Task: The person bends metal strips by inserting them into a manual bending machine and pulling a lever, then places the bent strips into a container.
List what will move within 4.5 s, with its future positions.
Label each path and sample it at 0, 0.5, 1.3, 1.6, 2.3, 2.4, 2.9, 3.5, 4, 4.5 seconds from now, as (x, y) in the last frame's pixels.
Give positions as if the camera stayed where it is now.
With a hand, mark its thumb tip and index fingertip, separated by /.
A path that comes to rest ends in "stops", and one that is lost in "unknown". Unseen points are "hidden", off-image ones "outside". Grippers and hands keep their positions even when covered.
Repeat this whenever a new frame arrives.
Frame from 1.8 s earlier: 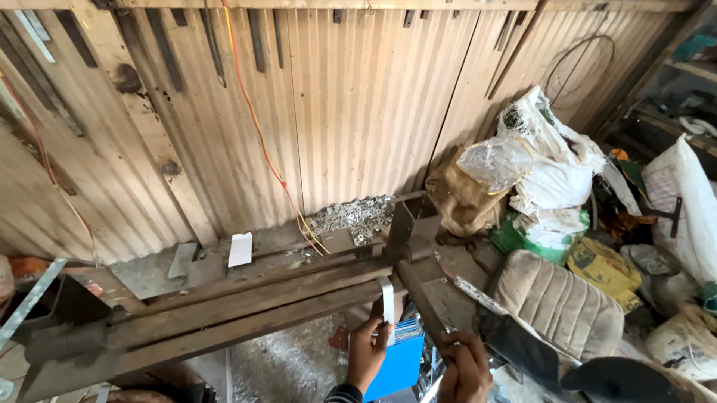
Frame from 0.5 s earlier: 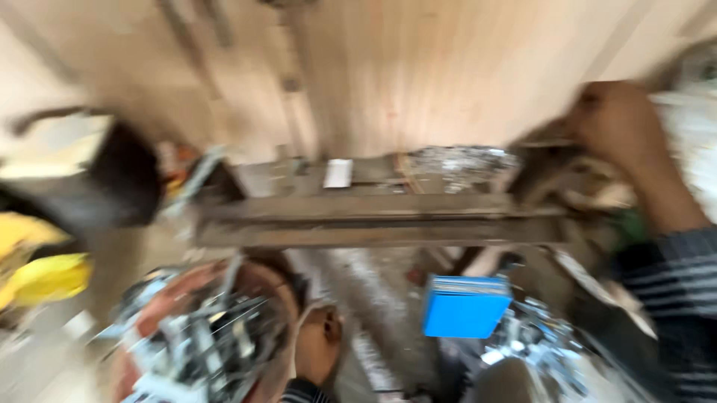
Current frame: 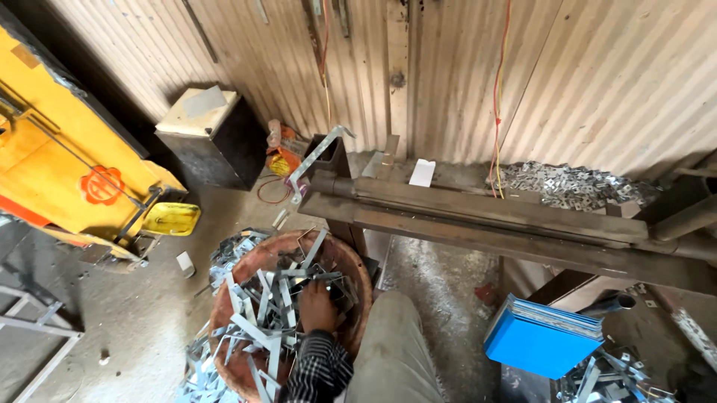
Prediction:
bending machine lever: hidden hidden (705, 217) (703, 215) (708, 301) (688, 315) outside (707, 220) (706, 219) outside
silver metal strip: hidden (343, 282) (606, 293) (589, 282) (585, 285) (588, 299) (593, 274) (680, 320) (595, 283) (587, 280)
left hand: (328, 298)/(321, 280) (340, 297)/(335, 290) (591, 309)/(597, 306) (582, 295)/(593, 299) (574, 298)/(576, 290) (577, 306)/(577, 298) (577, 319)/(571, 317) (632, 342)/(653, 339) (586, 303)/(592, 295) (579, 294)/(587, 294)

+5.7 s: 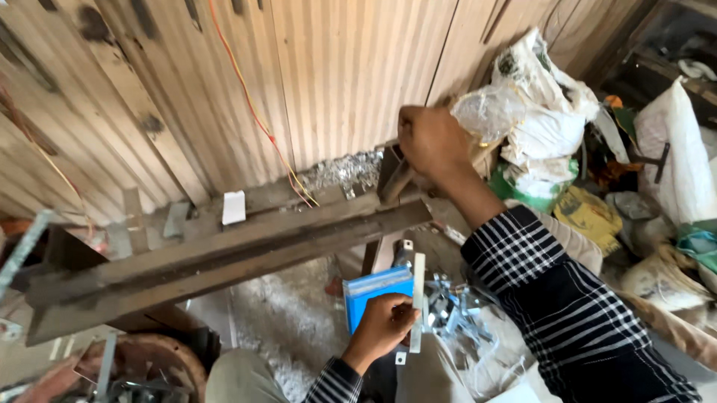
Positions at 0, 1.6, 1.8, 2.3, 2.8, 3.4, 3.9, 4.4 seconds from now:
bending machine lever: (401, 176) (410, 152) (409, 152) (396, 167) (395, 168) (403, 192) (411, 249) (395, 172)
silver metal strip: hidden hidden (161, 384) (349, 287) (379, 243) (373, 241) (377, 253) (414, 268)
left hand: (418, 312)/(415, 313) outside (164, 402)/outside (357, 328)/(363, 308) (374, 262)/(377, 249) (371, 255)/(374, 255) (397, 301)/(403, 291) (396, 257)/(399, 255)
right hand: (407, 130)/(403, 129) (395, 86)/(397, 91) (399, 88)/(400, 93) (400, 100)/(398, 100) (398, 104)/(395, 104) (418, 148)/(414, 142) (446, 288)/(434, 281) (398, 124)/(393, 126)

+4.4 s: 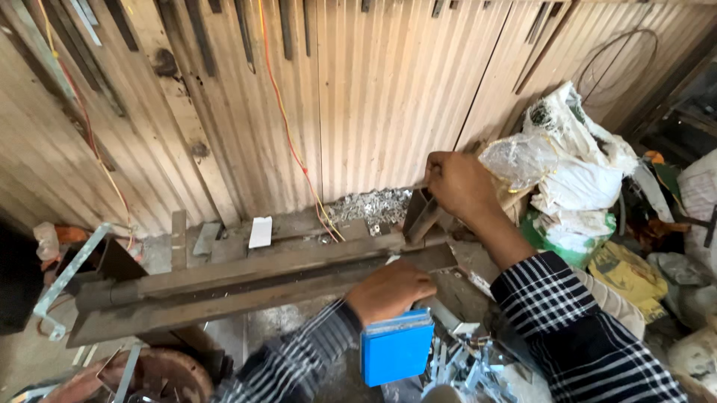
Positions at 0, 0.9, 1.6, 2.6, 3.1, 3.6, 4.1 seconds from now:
bending machine lever: (427, 214) (425, 208) (438, 245) (432, 225) (431, 218) (426, 213) (440, 202)
silver metal strip: (439, 311) (401, 282) (399, 283) (393, 349) (483, 331) hidden hidden
left hand: (421, 297)/(424, 296) (394, 304)/(399, 290) (394, 296)/(397, 297) (392, 353)/(400, 356) (482, 336)/(466, 320) (256, 381)/(248, 377) outside
right hand: (433, 170)/(428, 171) (426, 150)/(424, 151) (462, 235)/(454, 234) (437, 172)/(434, 175) (445, 163)/(437, 168) (436, 151)/(435, 149) (428, 150)/(430, 151)

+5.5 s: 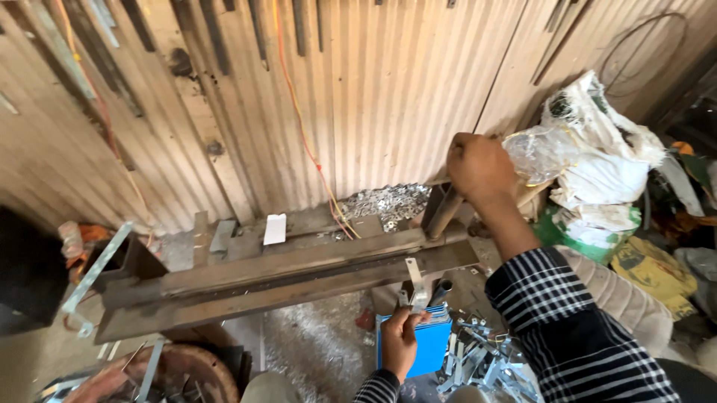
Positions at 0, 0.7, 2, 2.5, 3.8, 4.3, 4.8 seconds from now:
bending machine lever: (446, 207) (446, 210) (444, 213) (445, 211) (460, 246) (458, 281) (450, 219)
silver metal strip: (418, 287) (415, 273) hidden (426, 284) (413, 276) (415, 296) (463, 352)
left hand: (413, 313)/(420, 317) (413, 288)/(418, 285) (453, 326)/(459, 325) (424, 307)/(424, 310) (413, 288)/(414, 286) (417, 307)/(414, 304) (471, 356)/(464, 351)
right hand: (458, 149)/(453, 150) (458, 152)/(452, 153) (451, 156)/(447, 157) (455, 152)/(448, 154) (487, 238)/(481, 236) (490, 297)/(483, 297) (459, 159)/(454, 160)

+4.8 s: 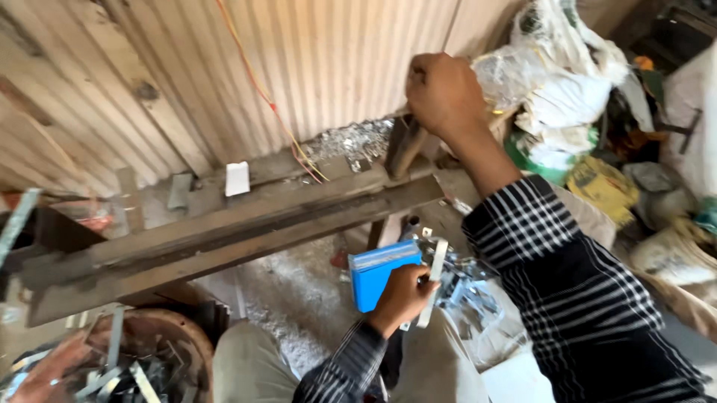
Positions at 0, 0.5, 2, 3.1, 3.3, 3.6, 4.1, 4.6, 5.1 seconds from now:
bending machine lever: (410, 149) (411, 143) (427, 131) (402, 146) (401, 146) (402, 147) (410, 167) (415, 226) (401, 155)
silver metal strip: hidden hidden (164, 360) (380, 218) (379, 218) (379, 218) (379, 217) (378, 229) (393, 238)
left hand: (440, 284)/(433, 281) (393, 296)/(380, 277) (179, 366)/(150, 375) (379, 239)/(387, 238) (378, 234)/(385, 232) (378, 234)/(385, 231) (380, 232)/(386, 230) (392, 272)/(395, 259) (413, 266)/(422, 259)
right hand: (416, 76)/(411, 79) (420, 74)/(414, 78) (421, 64)/(420, 69) (376, 119)/(416, 129) (377, 119)/(413, 128) (382, 117)/(409, 124) (418, 148)/(431, 158) (431, 266)/(430, 243) (403, 117)/(407, 121)

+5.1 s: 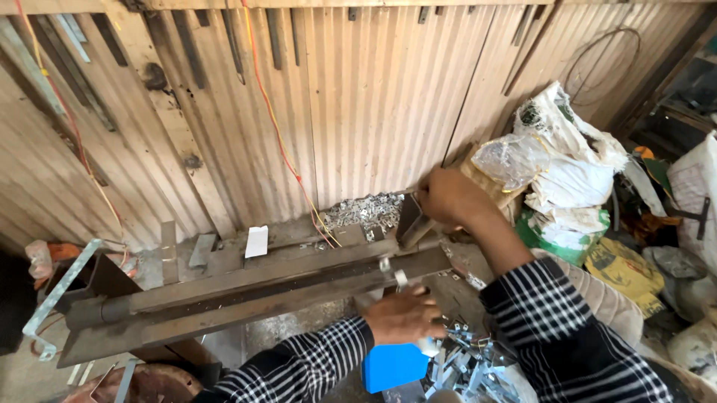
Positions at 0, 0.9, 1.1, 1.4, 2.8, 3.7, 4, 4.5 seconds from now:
bending machine lever: (420, 227) (420, 220) (419, 220) (419, 221) (430, 239) (424, 216) (425, 201) (430, 202)
silver metal strip: (410, 305) (399, 285) (393, 283) (394, 281) (396, 298) hidden hidden hidden
left hand: (429, 334)/(438, 328) (397, 304)/(401, 297) (394, 297)/(399, 295) (396, 295)/(401, 294) (401, 318)/(400, 307) (404, 372)/(394, 346) outside outside
right hand: (423, 196)/(426, 199) (417, 184)/(420, 185) (418, 183)/(420, 184) (422, 183)/(422, 186) (442, 201)/(447, 206) (428, 165)/(428, 163) (424, 159)/(428, 150) (427, 160)/(434, 158)

